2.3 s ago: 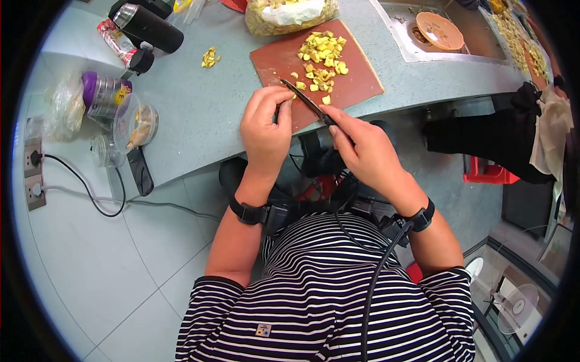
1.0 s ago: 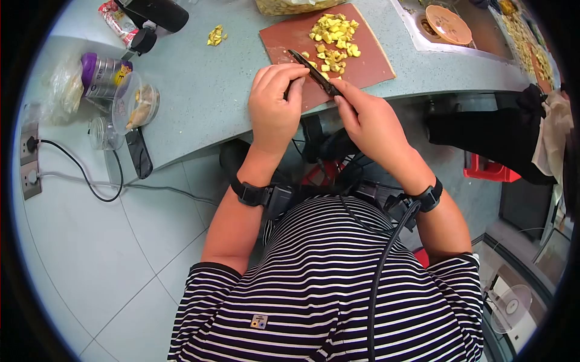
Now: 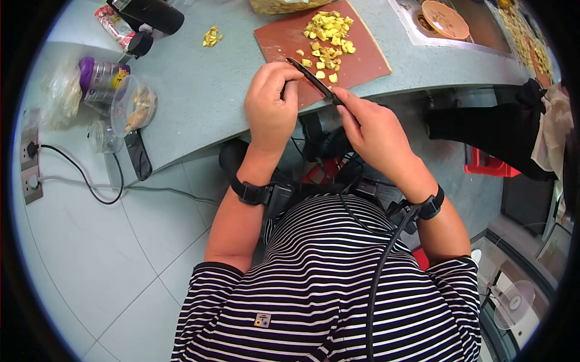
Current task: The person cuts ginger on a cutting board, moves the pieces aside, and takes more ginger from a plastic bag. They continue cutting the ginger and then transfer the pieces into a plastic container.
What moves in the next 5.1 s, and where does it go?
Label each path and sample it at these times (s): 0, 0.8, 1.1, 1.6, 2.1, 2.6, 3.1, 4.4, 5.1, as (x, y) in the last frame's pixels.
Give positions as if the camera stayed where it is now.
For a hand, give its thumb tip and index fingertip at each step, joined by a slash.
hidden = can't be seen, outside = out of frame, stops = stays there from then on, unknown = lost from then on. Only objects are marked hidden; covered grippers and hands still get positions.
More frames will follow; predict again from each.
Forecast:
black kitchen knife: (319, 85) (304, 75) (320, 88) (327, 84) (329, 90) (324, 89) (320, 89) (306, 79) (311, 87)
left hand: (294, 79)/(296, 75) (292, 77)/(295, 72) (297, 74)/(296, 68) (296, 75)/(288, 72) (288, 74)/(283, 69) (290, 79)/(287, 71) (291, 78)/(287, 73) stops
right hand: (338, 112)/(333, 91) (321, 96)/(323, 88) (336, 108)/(333, 92) (344, 111)/(340, 95) (346, 115)/(339, 97) (342, 118)/(337, 99) (337, 115)/(333, 98) (322, 104)/(319, 86) (329, 116)/(319, 86)

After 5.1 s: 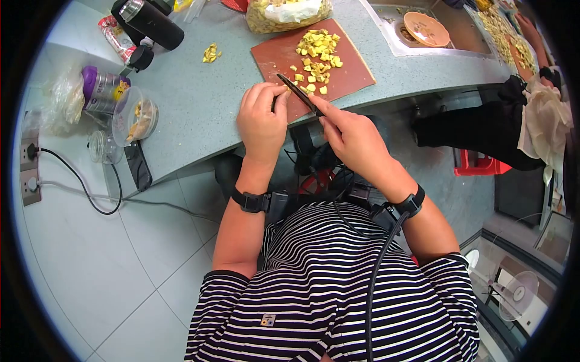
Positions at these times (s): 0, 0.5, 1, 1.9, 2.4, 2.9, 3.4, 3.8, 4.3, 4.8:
black kitchen knife: (304, 99) (299, 94) (291, 89) (325, 62) (329, 85) (323, 85) (318, 84) (320, 77) (364, 39) (370, 33)
pile of chopped ginger: (318, 52) (318, 52) (318, 52) (321, 50) (319, 51) (319, 51) (319, 51) (319, 51) (334, 56) (330, 53)
left hand: (285, 93)/(281, 90) (284, 93)/(280, 90) (284, 94)/(281, 92) (311, 65)/(308, 61) (286, 87)/(284, 83) (289, 98)/(287, 94) (268, 102)/(265, 97) (275, 84)/(268, 71) (353, 70)/(342, 26) (338, 61)/(335, 50)
right hand: (321, 124)/(311, 97) (320, 118)/(309, 96) (312, 114)/(304, 91) (340, 82)/(333, 62) (350, 104)/(339, 88) (345, 104)/(338, 90) (337, 106)/(331, 91) (336, 102)/(331, 87) (370, 63)/(361, 52) (375, 56)/(364, 49)

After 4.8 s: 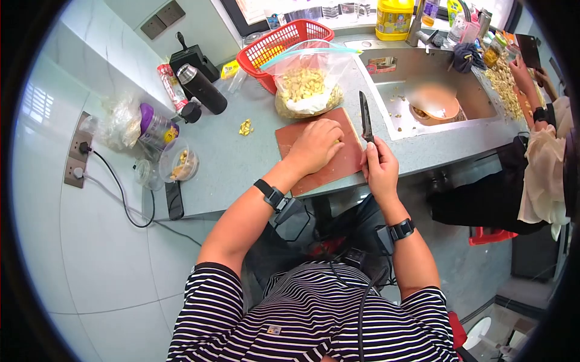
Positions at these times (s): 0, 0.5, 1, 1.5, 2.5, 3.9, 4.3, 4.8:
pile of chopped ginger: (333, 141) (308, 136) (280, 131) (252, 126) (267, 124) (257, 119) (259, 117) (261, 114)
left hand: (341, 148)/(339, 138) (318, 141)/(319, 134) (266, 122)/(263, 120) (310, 147)/(303, 127) (276, 124)/(271, 113) (262, 134)/(261, 128) (268, 133)/(265, 130) (268, 126)/(273, 119)

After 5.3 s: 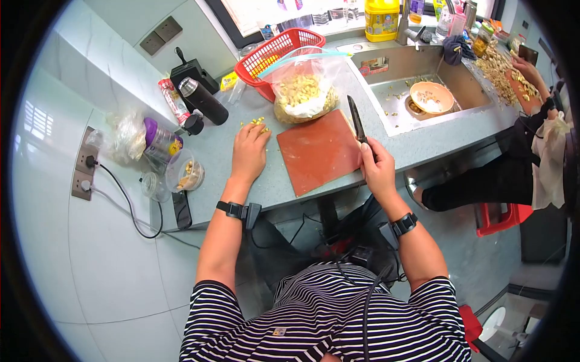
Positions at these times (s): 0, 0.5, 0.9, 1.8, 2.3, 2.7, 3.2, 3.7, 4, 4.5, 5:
black kitchen knife: (357, 125) (312, 143) (298, 148) (306, 144) (309, 131) (308, 132) (307, 134) (321, 147) (320, 159) (318, 171) (318, 169)
unpeeled ginger chunk: hidden hidden hidden hidden hidden (192, 171) (200, 153) (304, 163) stops
left hand: (264, 144)/(269, 134) (297, 135)/(304, 129) (288, 141)/(291, 142) (237, 137)/(237, 125) (179, 170)/(179, 165) (188, 169)/(187, 166) (206, 156)/(202, 151) (305, 168)/(301, 159) (302, 167)/(299, 161) (303, 168)/(300, 165) (304, 168)/(301, 166)
right hand: (360, 147)/(356, 140) (323, 162)/(315, 157) (309, 166)/(302, 162) (315, 163)/(309, 158) (317, 148)/(312, 145) (316, 150)/(312, 148) (313, 153)/(310, 148) (330, 165)/(326, 161) (329, 177)/(326, 166) (331, 187)/(328, 175) (332, 185)/(331, 173)

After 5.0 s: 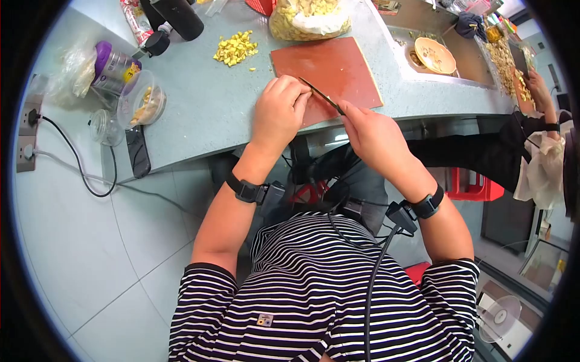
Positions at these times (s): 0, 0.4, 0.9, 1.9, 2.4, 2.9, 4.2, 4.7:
black kitchen knife: (327, 99) (321, 96) (329, 103) (329, 105) (327, 102) (319, 94) (324, 104) (315, 95)
right hand: (343, 120)/(342, 105) (338, 116)/(336, 101) (344, 127)/(335, 100) (344, 130)/(336, 104) (345, 127)/(338, 106) (334, 117)/(328, 98) (345, 133)/(335, 107) (332, 120)/(326, 99)

